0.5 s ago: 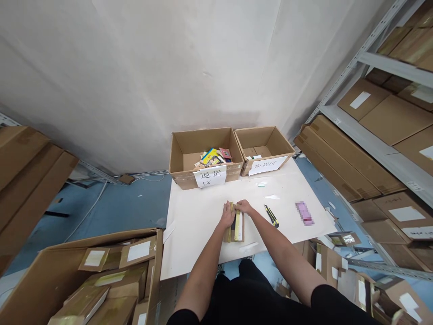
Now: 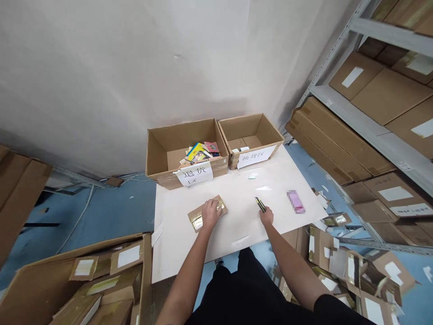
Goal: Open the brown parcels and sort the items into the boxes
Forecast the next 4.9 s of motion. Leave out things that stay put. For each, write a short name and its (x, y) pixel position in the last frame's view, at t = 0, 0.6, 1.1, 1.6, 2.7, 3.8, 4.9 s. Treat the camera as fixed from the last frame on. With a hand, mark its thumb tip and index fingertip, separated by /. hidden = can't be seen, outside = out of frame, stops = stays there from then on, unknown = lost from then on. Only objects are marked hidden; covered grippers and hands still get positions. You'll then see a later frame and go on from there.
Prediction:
small taped brown parcel: (206, 214) (209, 214) (214, 214) (224, 210) (222, 213) (208, 212) (212, 227)
yellow and black utility knife: (261, 206) (247, 202) (237, 203) (249, 206) (238, 197) (242, 200) (234, 216)
left hand: (219, 207)/(219, 203) (222, 216)/(218, 208) (225, 220)/(225, 213) (233, 222)/(234, 211) (221, 222)/(221, 211) (216, 220)/(210, 219) (220, 220)/(213, 210)
right hand: (261, 210)/(264, 206) (245, 204)/(246, 205) (234, 209)/(242, 207) (245, 208)/(253, 205) (231, 203)/(236, 202) (236, 202)/(239, 203) (231, 216)/(233, 217)

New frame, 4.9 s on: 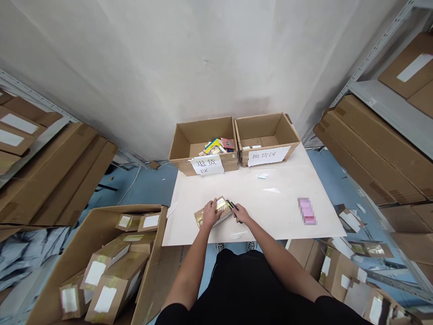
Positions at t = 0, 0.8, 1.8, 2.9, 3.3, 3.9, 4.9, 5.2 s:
small taped brown parcel: (212, 213) (213, 214) (215, 216) (218, 207) (217, 208) (212, 205) (211, 202) (210, 202)
yellow and black utility knife: (233, 209) (235, 208) (264, 207) stops
left hand: (221, 209)/(216, 199) (220, 207)/(217, 200) (220, 206)/(216, 201) (204, 210)/(208, 201) (213, 222)/(212, 223) (205, 225)/(207, 226) (204, 223)/(205, 222) (203, 221)/(204, 222)
right hand: (231, 207)/(233, 209) (233, 208)/(235, 210) (240, 210)/(244, 203) (230, 206)/(233, 193) (222, 206)/(221, 202) (217, 197)/(215, 185) (208, 214)/(209, 198) (207, 206)/(206, 201)

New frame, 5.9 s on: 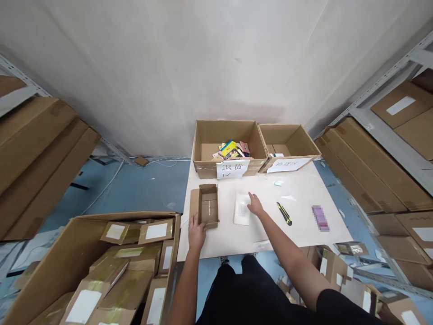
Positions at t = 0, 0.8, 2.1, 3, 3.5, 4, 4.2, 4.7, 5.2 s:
white translucent wrapping sheet: (242, 209) (241, 205) (246, 200) (251, 202) (263, 210) (258, 219) stops
pink illustrated card pack with yellow back: hidden hidden (238, 198) (235, 203) (235, 203) (244, 197) (247, 192) (248, 189) (245, 188)
left hand: (203, 227)/(206, 224) (233, 222)/(239, 218) (240, 224)/(241, 214) (238, 218)/(240, 208) (237, 214)/(234, 203) (241, 204)/(238, 198) (242, 204)/(239, 195) (240, 198)/(238, 188) (236, 199)/(235, 187)
right hand: (249, 206)/(247, 193) (251, 222)/(245, 207) (252, 220)/(249, 205) (262, 207)/(261, 201) (261, 218)/(272, 208) (258, 206)/(260, 196) (257, 198)/(255, 190) (254, 203)/(253, 189) (254, 201)/(252, 189)

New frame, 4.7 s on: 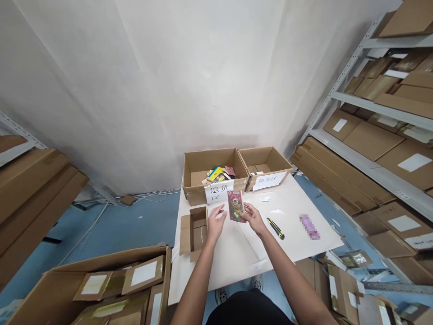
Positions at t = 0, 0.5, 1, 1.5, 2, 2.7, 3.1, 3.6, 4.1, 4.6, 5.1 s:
small taped brown parcel: (196, 232) (196, 232) (196, 232) (196, 232) (196, 232) (196, 232) (196, 232) (203, 239) (219, 228) (247, 211) (321, 222)
white translucent wrapping sheet: (252, 241) (252, 241) (252, 241) (252, 241) (252, 241) (253, 239) (245, 229) (202, 216) (224, 215) (244, 214) (308, 224)
pink illustrated card pack with yellow back: (236, 206) (233, 205) (236, 193) (231, 169) (235, 178) (235, 178) (235, 178) hidden hidden hidden hidden
left hand: (228, 213)/(225, 205) (224, 214)/(223, 204) (234, 201)/(230, 194) (232, 171)/(226, 166) (242, 203)/(241, 200) (251, 226)/(250, 221) (245, 233)/(247, 227) (208, 260)/(206, 255) (214, 254)/(215, 253) (242, 234)/(243, 233) (317, 241)/(316, 240)
right hand: (240, 215)/(238, 203) (239, 213)/(238, 204) (245, 201)/(244, 192) (245, 169)/(244, 164) (260, 204)/(258, 200) (262, 246)/(259, 238) (249, 223)/(248, 222) (205, 221)/(205, 220) unknown

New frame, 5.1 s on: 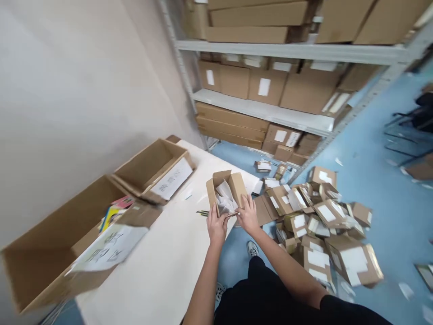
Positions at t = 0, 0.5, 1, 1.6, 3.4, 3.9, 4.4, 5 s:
small taped brown parcel: (227, 193) (323, 176) (311, 189) hidden hidden hidden hidden hidden
white translucent wrapping sheet: (226, 197) (324, 176) hidden hidden hidden hidden hidden hidden
left hand: (228, 216)/(228, 215) (308, 192)/(316, 190) (296, 185)/(305, 180) (207, 218)/(205, 206) outside outside unknown
right hand: (239, 215)/(236, 212) (327, 199)/(325, 192) (323, 191)/(323, 183) (220, 200)/(214, 193) outside outside outside outside

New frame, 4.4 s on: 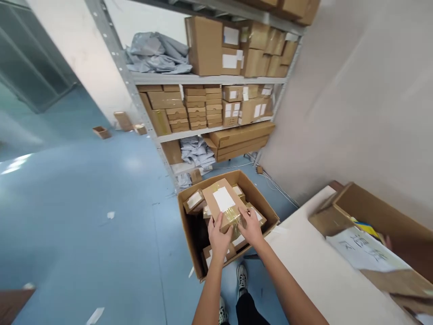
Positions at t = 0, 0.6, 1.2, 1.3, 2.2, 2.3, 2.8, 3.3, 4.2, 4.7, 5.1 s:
yellow and black utility knife: outside outside outside outside outside outside (387, 285) (388, 317) outside outside outside
brown parcel with white label: (224, 202) (319, 237) (383, 308) (383, 310) (363, 297) (366, 299) (366, 299) (371, 298) (372, 306) (374, 308) (378, 314)
left hand: (232, 226)/(224, 212) (308, 255)/(310, 234) (365, 319)/(370, 308) (366, 312)/(372, 298) (348, 306)/(356, 276) (350, 308)/(359, 279) (356, 314)/(365, 283) (361, 315)/(365, 281) outside/(363, 304) outside/(384, 314) outside/(383, 312)
right hand: (240, 224)/(238, 208) (325, 265)/(332, 253) outside outside outside outside (383, 294)/(384, 284) outside/(382, 312) outside outside outside

